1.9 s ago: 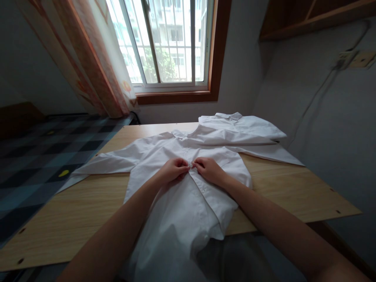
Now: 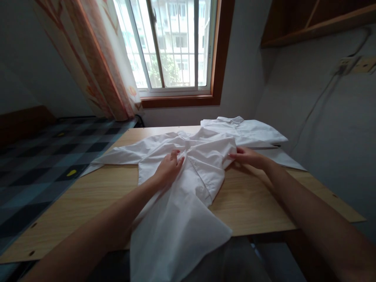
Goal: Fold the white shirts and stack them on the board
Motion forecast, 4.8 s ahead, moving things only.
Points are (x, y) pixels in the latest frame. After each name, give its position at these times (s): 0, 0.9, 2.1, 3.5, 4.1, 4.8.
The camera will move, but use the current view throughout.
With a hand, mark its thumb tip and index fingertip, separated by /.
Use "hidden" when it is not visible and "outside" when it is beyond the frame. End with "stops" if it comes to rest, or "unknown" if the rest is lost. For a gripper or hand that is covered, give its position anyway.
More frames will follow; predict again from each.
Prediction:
left hand: (183, 158)/(181, 153) (186, 160)/(185, 148) (191, 169)/(193, 173) (194, 164)/(190, 168) (196, 163)/(193, 168) (198, 162)/(193, 167)
right hand: (228, 155)/(224, 155) (244, 144)/(244, 138) (200, 169)/(200, 170) (199, 164)/(196, 164) stops

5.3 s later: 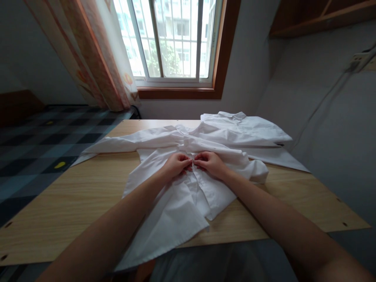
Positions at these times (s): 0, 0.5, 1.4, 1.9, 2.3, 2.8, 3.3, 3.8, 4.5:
left hand: (197, 160)/(192, 164) (199, 155)/(192, 164) (197, 158)/(190, 161) (196, 158)/(189, 160) (194, 161)/(189, 157) (193, 159)/(189, 157) (195, 159)/(189, 157) (198, 159)/(190, 156) (193, 161)/(192, 155)
right hand: (192, 163)/(194, 162) (193, 163)/(193, 162) (194, 164)/(194, 163) (194, 163)/(194, 164) (195, 165)/(194, 164) (194, 162)/(195, 162) (194, 163)/(194, 163) (194, 158)/(196, 163) (194, 155)/(193, 162)

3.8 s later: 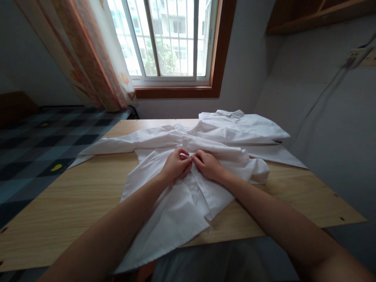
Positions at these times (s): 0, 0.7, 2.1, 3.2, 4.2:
left hand: (196, 159)/(188, 156) (192, 160)/(190, 155) (193, 185)/(193, 185) (197, 178)/(186, 181) (199, 182)/(193, 184)
right hand: (193, 158)/(195, 163) (193, 154)/(192, 161) (204, 185)/(204, 186) (195, 177)/(197, 179) (193, 179)/(200, 184)

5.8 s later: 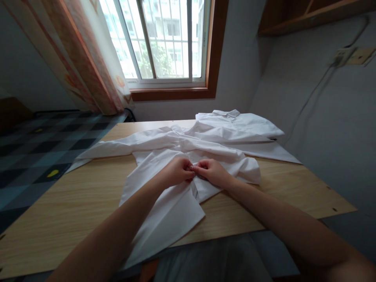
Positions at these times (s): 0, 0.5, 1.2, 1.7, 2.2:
left hand: (195, 176)/(191, 176) (195, 171)/(192, 173) (195, 171)/(192, 168) (196, 167)/(190, 171) unknown
right hand: (190, 168)/(199, 176) (192, 165)/(200, 174) (193, 163)/(197, 173) (195, 165)/(197, 173) (216, 164)/(215, 165)

